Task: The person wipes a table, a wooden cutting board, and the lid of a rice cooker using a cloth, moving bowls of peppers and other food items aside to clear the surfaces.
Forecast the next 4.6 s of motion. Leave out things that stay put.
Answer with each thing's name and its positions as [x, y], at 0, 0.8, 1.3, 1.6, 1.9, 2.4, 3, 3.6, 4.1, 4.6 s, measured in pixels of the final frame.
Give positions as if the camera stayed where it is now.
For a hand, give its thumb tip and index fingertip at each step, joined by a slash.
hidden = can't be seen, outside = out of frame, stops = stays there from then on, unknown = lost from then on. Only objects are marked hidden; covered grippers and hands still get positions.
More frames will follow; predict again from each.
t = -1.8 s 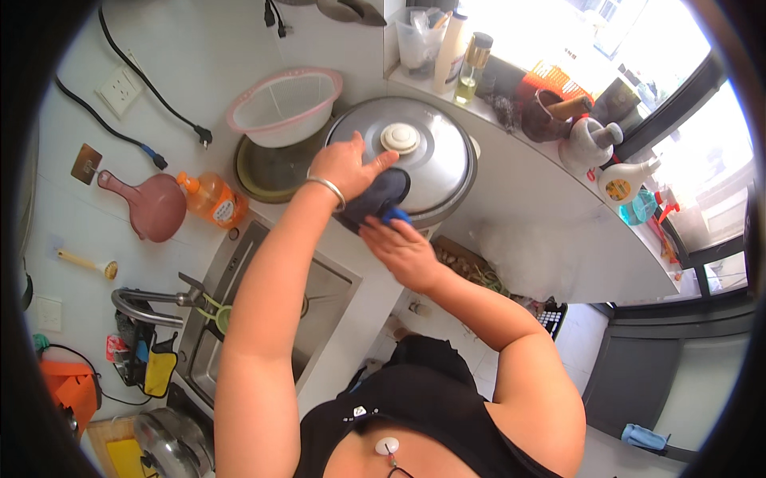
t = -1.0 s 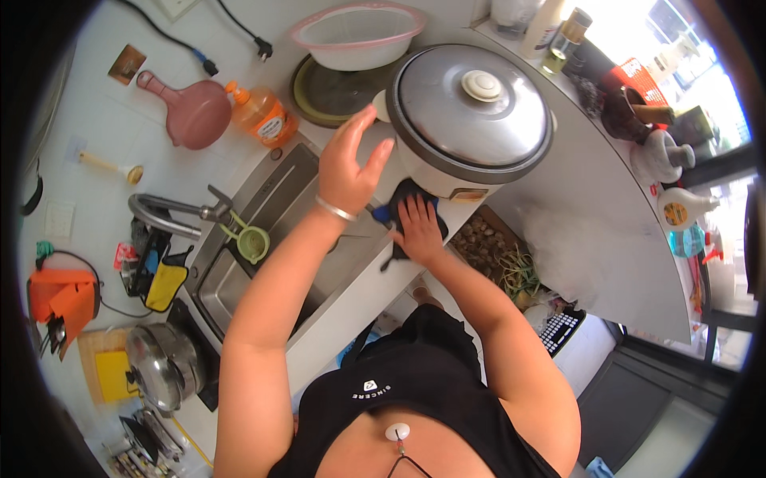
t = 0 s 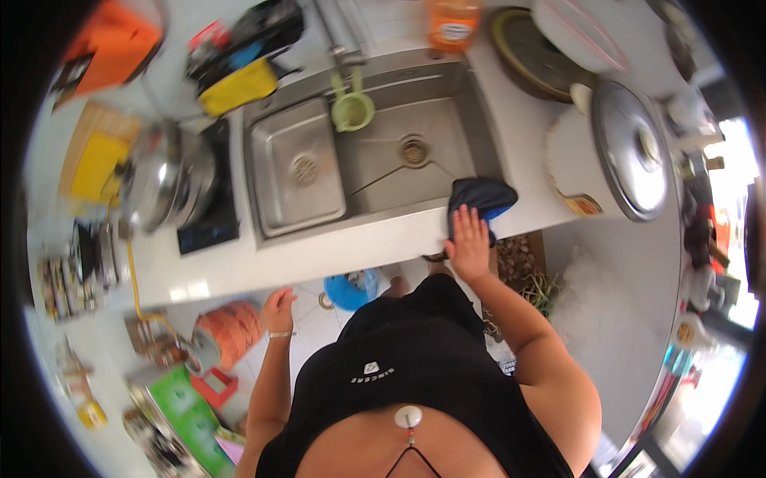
dark grey and blue cloth: [480, 203] [345, 240] [270, 243] [222, 251] [188, 262] [145, 271] [150, 282] [175, 269] [172, 284] [146, 353]
left hand: [289, 293]/[289, 289] [385, 414]/[390, 416] [423, 416]/[430, 414] [389, 431]/[394, 427] [356, 416]/[361, 414] [336, 416]/[343, 417] [332, 413]/[344, 413] [337, 431]/[342, 428] [298, 436]/[303, 435] [268, 442]/[274, 441]
right hand: [447, 242]/[459, 212] [363, 266]/[330, 242] [288, 263]/[257, 247] [241, 267]/[212, 257] [204, 276]/[179, 266] [162, 289]/[144, 282] [159, 284]/[153, 290] [188, 276]/[188, 271] [159, 277]/[164, 280] [137, 349]/[141, 351]

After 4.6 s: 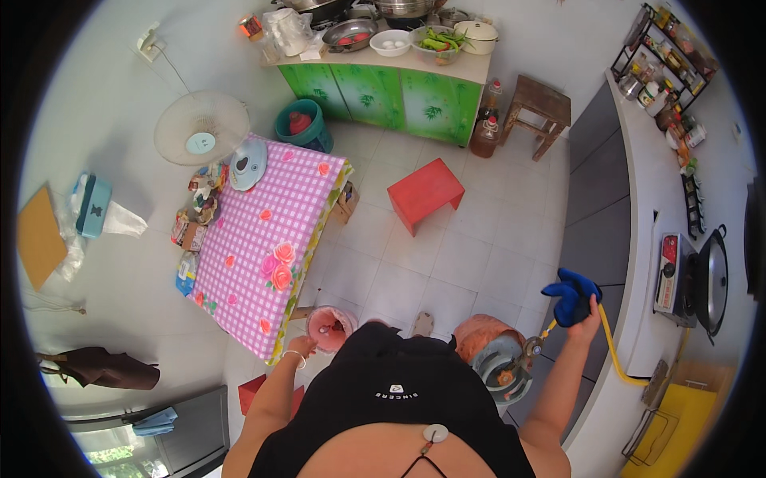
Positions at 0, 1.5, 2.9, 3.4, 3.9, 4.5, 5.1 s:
dark grey and blue cloth: [572, 296] [538, 227] [486, 175] [474, 130] [496, 75] [455, 69] [444, 59]
red plastic stool: [426, 194] [425, 190] [353, 147] [355, 102] stops
clear bowl of green and red peppers: [438, 43] [438, 43] [438, 43] [438, 43] [435, 44] [409, 40] [398, 30]
left hand: [317, 342]/[316, 347] [418, 181]/[409, 185] [359, 163]/[352, 163] [406, 88]/[410, 98] [419, 68]/[416, 73] [377, 67]/[385, 73] [367, 58]/[373, 64]
right hand: [593, 295]/[582, 282] [551, 213]/[542, 225] [499, 164]/[500, 173] [486, 122]/[482, 127] [501, 73]/[501, 75] [439, 75]/[448, 65] [434, 66]/[442, 56]

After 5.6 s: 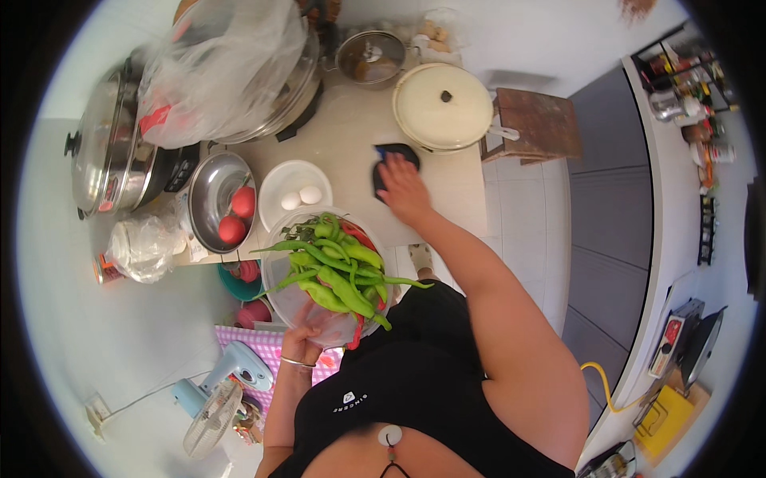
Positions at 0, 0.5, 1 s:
dark grey and blue cloth: [395, 168] [456, 179] [477, 209]
clear bowl of green and red peppers: [328, 276] [387, 241] [407, 202]
left hand: [313, 332]/[318, 295] [362, 294]/[362, 264] [393, 242]/[385, 225]
right hand: [381, 194]/[384, 167] [447, 208]/[445, 185] [468, 234]/[460, 219]

